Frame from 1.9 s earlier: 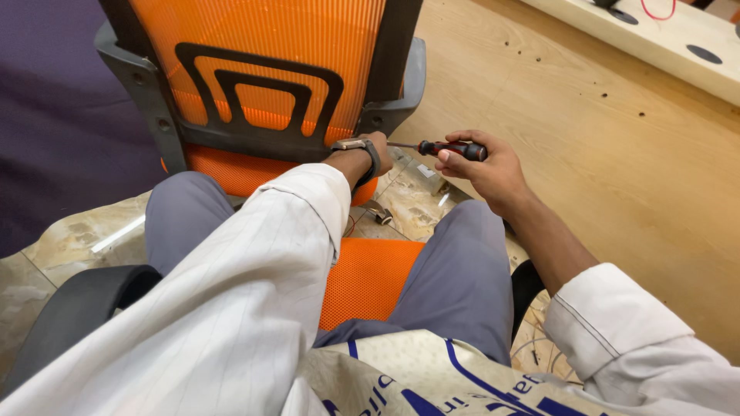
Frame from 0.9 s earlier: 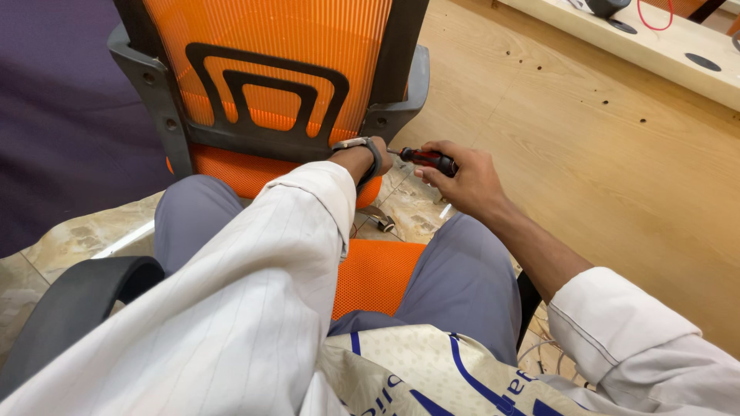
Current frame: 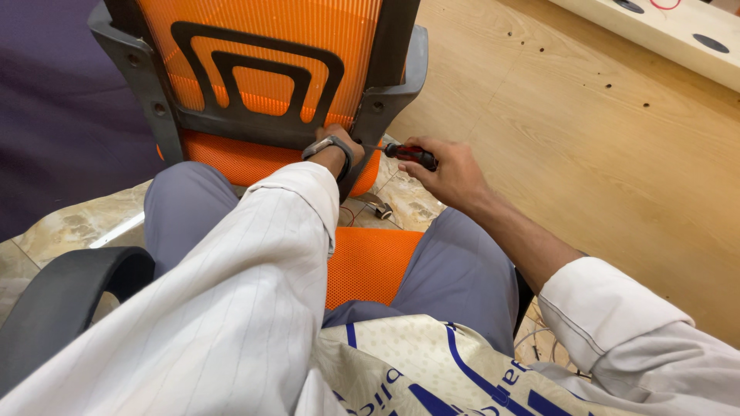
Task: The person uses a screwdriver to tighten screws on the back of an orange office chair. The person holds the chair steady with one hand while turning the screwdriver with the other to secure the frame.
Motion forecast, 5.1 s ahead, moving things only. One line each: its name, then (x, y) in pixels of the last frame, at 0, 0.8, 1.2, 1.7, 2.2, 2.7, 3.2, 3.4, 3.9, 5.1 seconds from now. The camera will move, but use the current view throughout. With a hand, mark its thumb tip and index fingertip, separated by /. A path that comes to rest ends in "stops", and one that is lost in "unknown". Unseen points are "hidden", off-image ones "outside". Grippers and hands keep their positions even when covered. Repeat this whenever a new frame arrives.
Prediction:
red and black screwdriver: (404, 153) (432, 139) (441, 134) (437, 128) (435, 132) (435, 131) (431, 133) (439, 125) stops
orange mesh office chair: (262, 88) (289, 105) (293, 101) (286, 102) (292, 100) (292, 102) (294, 103) (287, 103) stops
left hand: (364, 149)/(347, 143) (402, 160)/(394, 150) (442, 154)/(433, 139) (436, 137)/(437, 126) (436, 147)/(430, 129) (443, 151)/(427, 136) (438, 152)/(424, 135) (443, 144)/(436, 129) (442, 143)/(423, 128) (434, 137)/(433, 120)
right hand: (402, 168)/(407, 142) (430, 124)/(450, 133) (442, 144)/(443, 121) (436, 135)/(440, 122) (432, 132)/(438, 118) (432, 129)/(443, 127) (441, 144)/(435, 122) (433, 140)/(443, 128) (442, 139)/(439, 117) (446, 130)/(448, 109)

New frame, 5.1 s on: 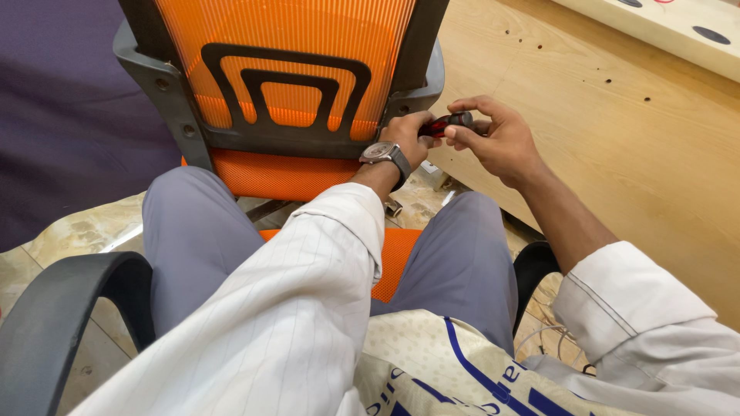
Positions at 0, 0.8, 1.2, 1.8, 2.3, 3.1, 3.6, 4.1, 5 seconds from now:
red and black screwdriver: (437, 126) (439, 124) (440, 135) (437, 134) (431, 152) (423, 149) (427, 148) (427, 144) (434, 133)
left hand: (437, 137)/(436, 120) (446, 141)/(437, 123) (446, 151)/(437, 133) (449, 156)/(430, 139) (440, 170)/(421, 148) (425, 163)/(418, 151) (428, 162)/(423, 148) (432, 158)/(427, 140) (436, 152)/(434, 134)
right hand: (449, 130)/(451, 109) (462, 125)/(461, 107) (462, 135)/(456, 116) (446, 143)/(447, 122) (437, 165)/(428, 143) (434, 168)/(433, 139) (434, 161)/(430, 135) (436, 149)/(435, 140) (437, 144)/(440, 120)

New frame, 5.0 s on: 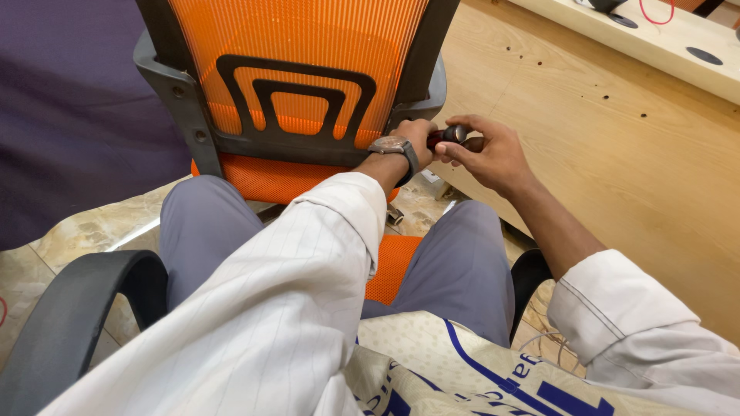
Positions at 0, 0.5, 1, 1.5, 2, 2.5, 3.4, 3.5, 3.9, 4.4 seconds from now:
red and black screwdriver: (439, 138) (439, 138) (437, 130) (439, 167) (423, 170) (435, 160) (440, 176) (439, 176) (447, 175) (454, 133)
left hand: (441, 156)/(439, 138) (441, 159)/(436, 137) (402, 138)/(394, 118) (378, 140)/(361, 114) (371, 127)/(320, 81) (368, 130)/(316, 85) (364, 134)/(327, 87) (362, 137)/(326, 88) (364, 145)/(333, 97) (446, 157)/(435, 144)
right hand: (443, 148)/(446, 125) (447, 149)/(451, 124) (442, 115)/(459, 101) (428, 110)/(451, 113) (391, 117)/(431, 119) (399, 110)/(442, 95) (400, 123)/(431, 110) (400, 124)/(428, 108) (414, 132)/(442, 110) (441, 127)/(445, 124)

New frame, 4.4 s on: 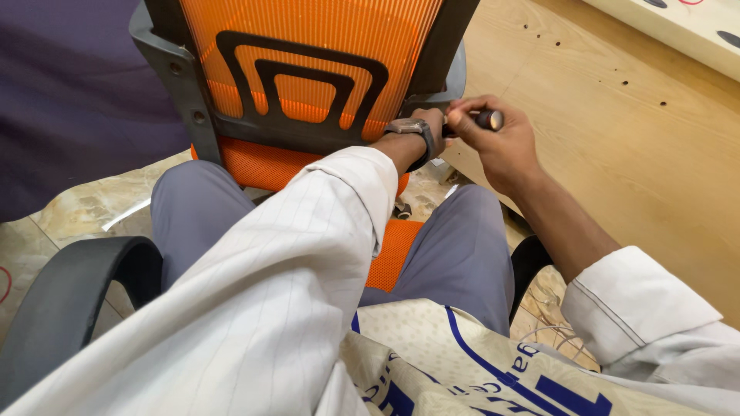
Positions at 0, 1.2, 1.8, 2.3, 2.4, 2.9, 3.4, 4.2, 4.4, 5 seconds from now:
red and black screwdriver: (465, 122) (449, 133) (448, 134) (450, 133) (451, 132) (446, 131) (449, 131) (448, 136) (457, 127) (446, 125)
left hand: (454, 147)/(443, 132) (444, 157)/(442, 143) (440, 155)/(443, 142) (442, 152)/(444, 139) (444, 151)/(445, 138) (444, 150)/(445, 138) (446, 153)/(449, 141) (447, 155)/(450, 140) (456, 142)/(457, 125) (444, 142)/(448, 115)
right hand: (451, 116)/(455, 112) (462, 140)/(457, 116) (461, 139)/(453, 119) (465, 137)/(457, 119) (466, 136)/(459, 118) (458, 134)/(454, 112) (462, 135)/(456, 115) (459, 141)/(454, 122) (449, 127)/(458, 121) (449, 129)/(456, 112)

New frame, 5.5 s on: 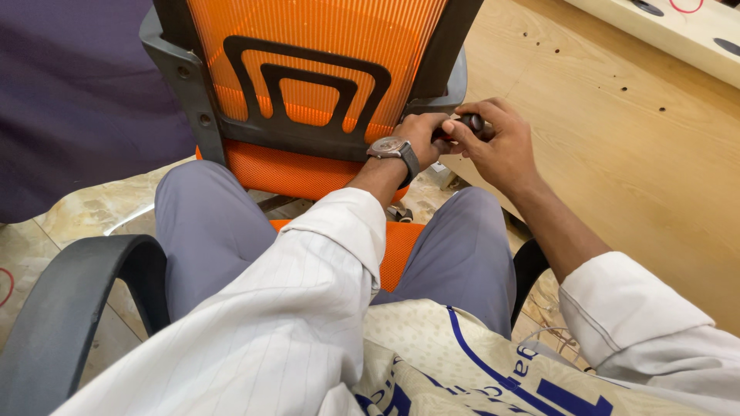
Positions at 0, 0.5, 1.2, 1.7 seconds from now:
left hand: (452, 142)/(459, 123) (450, 149)/(448, 130) (456, 151)/(455, 135) (455, 156)/(455, 140)
right hand: (449, 129)/(456, 113) (458, 139)/(466, 116) (461, 144)/(455, 117) (454, 148)/(444, 129)

